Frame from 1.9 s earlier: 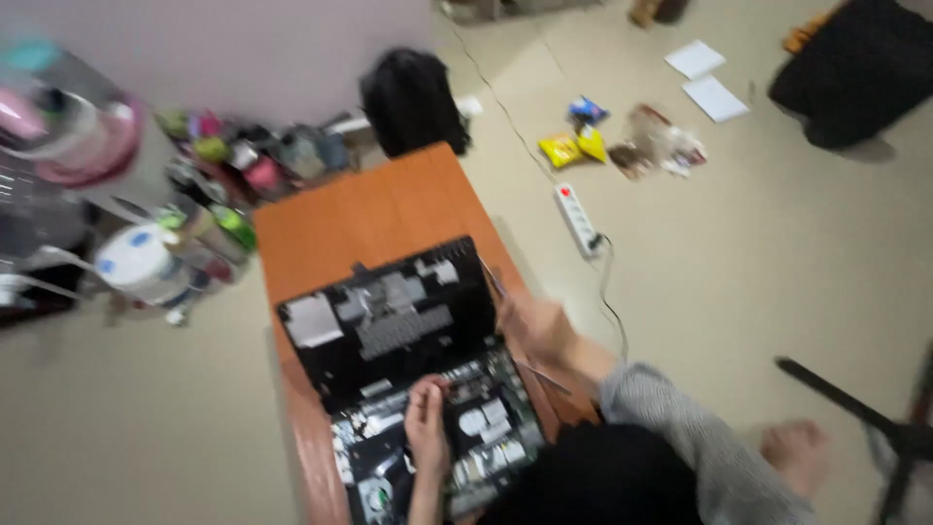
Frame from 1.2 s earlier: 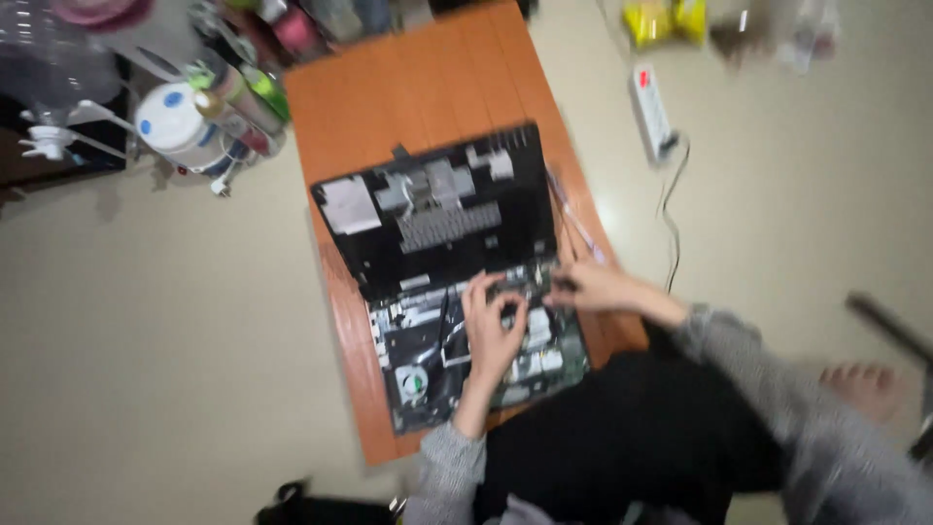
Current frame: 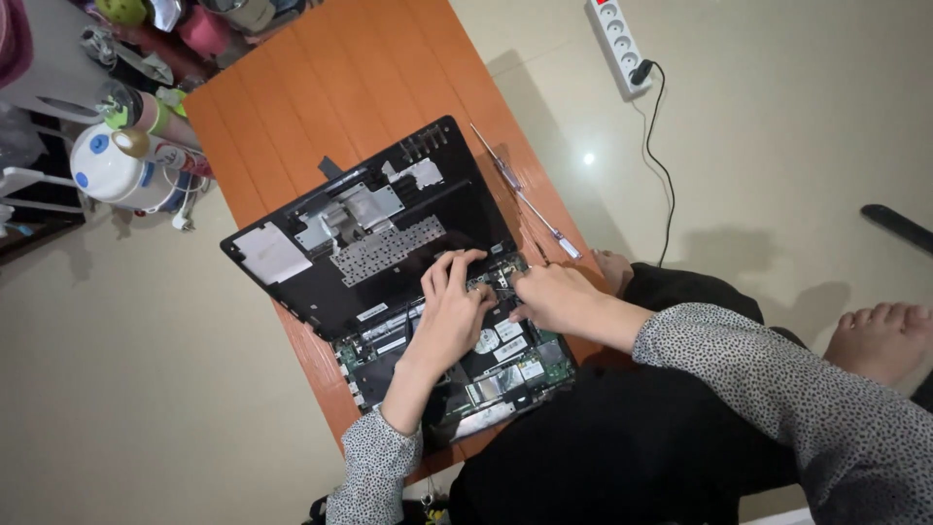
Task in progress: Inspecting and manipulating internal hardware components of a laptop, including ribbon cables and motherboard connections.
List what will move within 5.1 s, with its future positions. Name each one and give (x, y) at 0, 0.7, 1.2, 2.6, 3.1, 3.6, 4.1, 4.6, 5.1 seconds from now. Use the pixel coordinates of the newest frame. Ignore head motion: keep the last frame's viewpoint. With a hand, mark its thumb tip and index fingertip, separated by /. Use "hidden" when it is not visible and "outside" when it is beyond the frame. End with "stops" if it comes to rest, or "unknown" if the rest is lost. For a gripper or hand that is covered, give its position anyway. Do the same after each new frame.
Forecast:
short flat ribbon cable: hidden (534, 248) (534, 248) (534, 248) (534, 248) (534, 248) (542, 258) (549, 267) (556, 275)
left hand: (492, 301)/(484, 304) (495, 308)/(489, 307) (493, 306)/(489, 309) (491, 305)/(477, 303) (482, 308)/(477, 305) (487, 323)/(482, 313) (486, 334)/(477, 317) (457, 340)/(466, 343) (424, 349)/(443, 359)
right hand: (519, 317)/(526, 287) (517, 318)/(524, 285) (516, 316)/(522, 284) (513, 318)/(518, 288) (514, 319)/(520, 286) (515, 317)/(521, 284) (507, 323)/(504, 309) (516, 292)/(513, 301) (575, 304)/(576, 286)

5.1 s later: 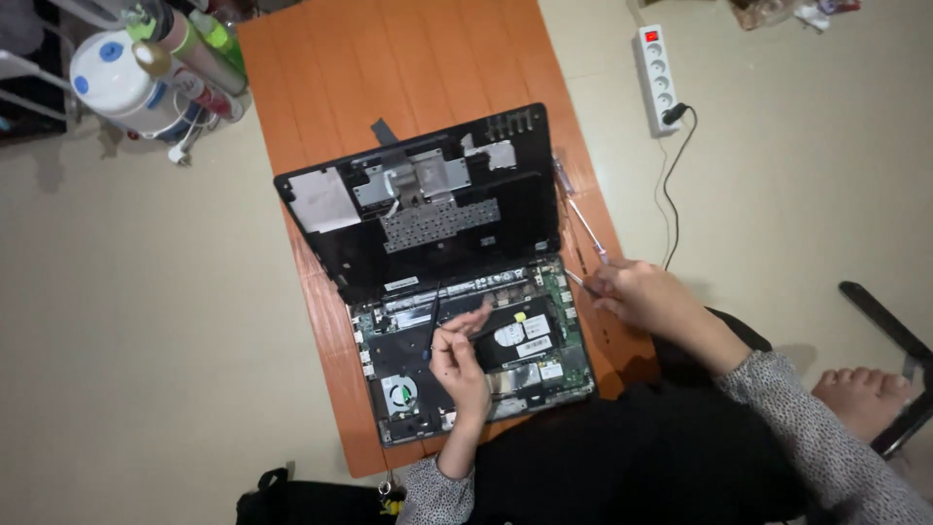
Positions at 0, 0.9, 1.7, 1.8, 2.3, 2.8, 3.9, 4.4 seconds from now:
short flat ribbon cable: (580, 281) (556, 298) (524, 327) (525, 328) (525, 332) (523, 332) (514, 341) (514, 343)
left hand: (455, 330)/(471, 343) (475, 329)/(468, 333) (514, 332)/(513, 328) (513, 332)/(512, 331) (513, 334)/(513, 334) (508, 336)/(513, 333) (503, 343)/(509, 350) (498, 346)/(510, 348)
right hand: (599, 312)/(603, 294) (568, 314)/(558, 289) (536, 328)/(536, 338) (536, 326)/(539, 340) (539, 328)/(540, 340) (539, 328)/(536, 339) (529, 335)/(519, 337) (526, 337)/(517, 342)

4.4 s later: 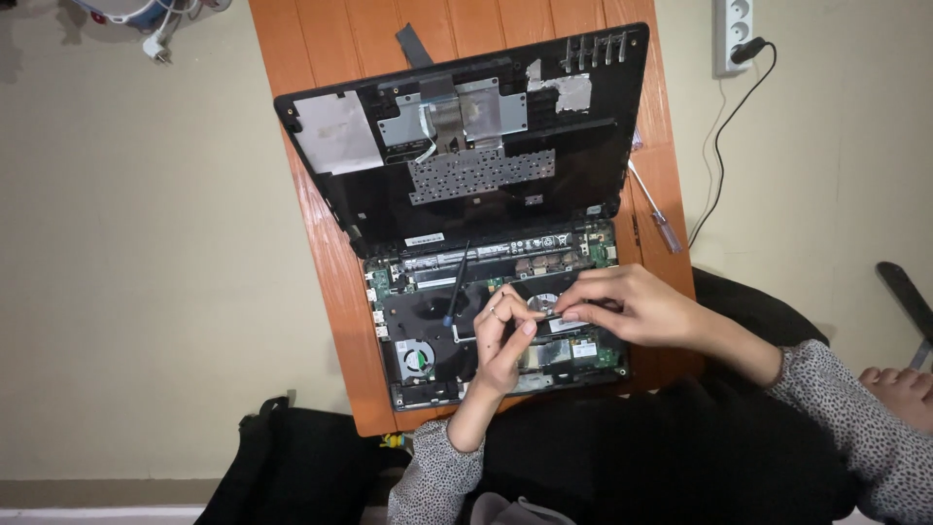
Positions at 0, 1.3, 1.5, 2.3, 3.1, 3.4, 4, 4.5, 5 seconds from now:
short flat ribbon cable: (551, 315) (562, 315) (567, 308) (575, 295) (583, 272) (581, 270) (579, 269) (578, 259) hidden
left hand: (535, 320)/(545, 320) (549, 319)/(550, 328) (560, 314)/(559, 311) (558, 305)/(565, 295) (530, 298)/(548, 282) stops
right hand: (571, 314)/(558, 317) (577, 312)/(577, 316) (581, 308)/(580, 311) (602, 303)/(592, 295) (613, 279)/(603, 278) (611, 278)/(603, 275) (607, 273)/(599, 273) (606, 260)/(598, 266) (609, 263)/(590, 267)

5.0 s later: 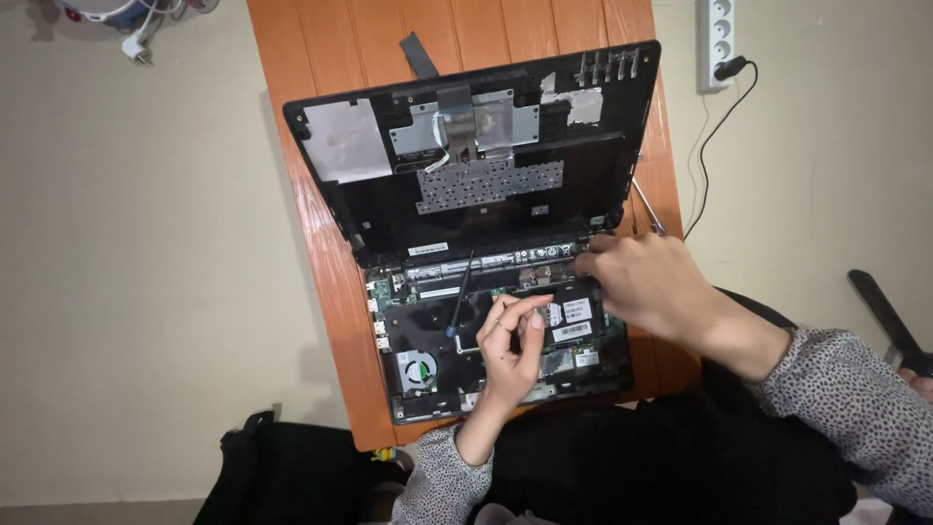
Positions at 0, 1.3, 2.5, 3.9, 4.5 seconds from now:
right hand: (612, 276)/(592, 280) (612, 276)/(557, 244) (611, 286)/(610, 281) (608, 287)/(598, 281) (581, 285)/(585, 280)

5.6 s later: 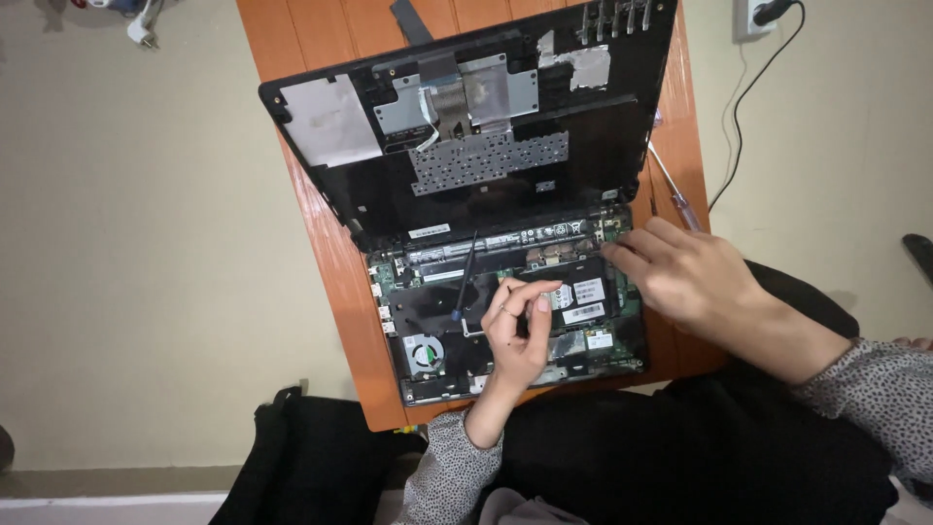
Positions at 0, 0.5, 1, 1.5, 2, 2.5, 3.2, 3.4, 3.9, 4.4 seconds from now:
short flat ribbon cable: (601, 254) (601, 255) (597, 251) (598, 249) (602, 251) (599, 259) (595, 271) (583, 285) (583, 294) (579, 294)
left hand: (544, 295)/(561, 283) (545, 296)/(563, 283) (546, 299)/(557, 284) (543, 297)/(561, 285) (546, 297)/(564, 286) (548, 298)/(565, 286) (559, 294)/(564, 274) stops
right hand: (632, 257)/(617, 251) (632, 260)/(619, 255) (646, 261)/(611, 238) (627, 250)/(616, 250) (632, 247)/(620, 251) (617, 253)/(609, 254) (618, 265)/(608, 274) (608, 281)/(602, 292) (602, 281)/(602, 301) (595, 287)/(593, 302)

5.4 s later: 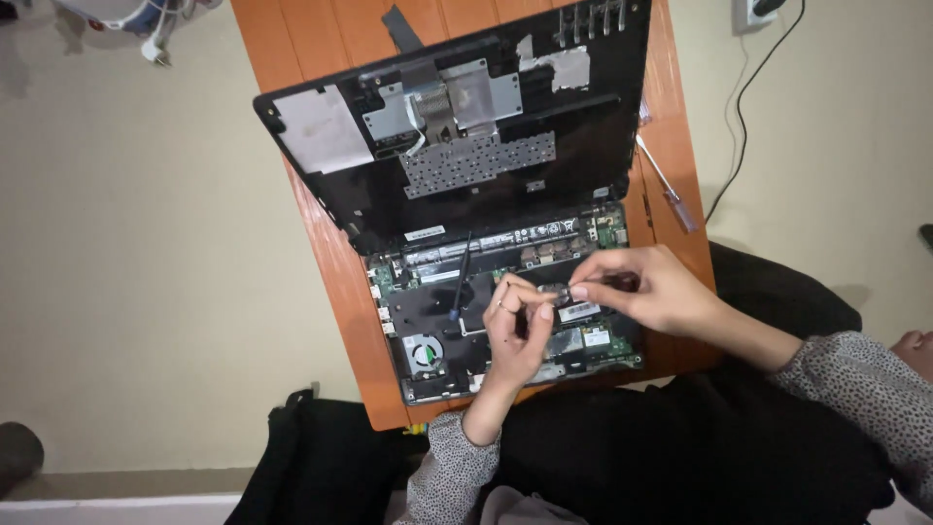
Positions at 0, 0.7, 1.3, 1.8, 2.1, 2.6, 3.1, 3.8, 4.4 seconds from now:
short flat ribbon cable: (563, 295) (561, 297) (575, 287) (586, 258) (583, 259) hidden hidden hidden hidden
left hand: (549, 301)/(553, 302) (556, 298)/(551, 297) (564, 301)/(560, 287) (526, 289)/(548, 285) stops
right hand: (581, 293)/(573, 289) (633, 314)/(571, 299) (637, 295)/(590, 282) (638, 265)/(601, 265) (629, 262)/(598, 266) (623, 264)/(612, 273) (607, 265)/(611, 276) (598, 247)/(585, 251) (614, 268)/(610, 264)

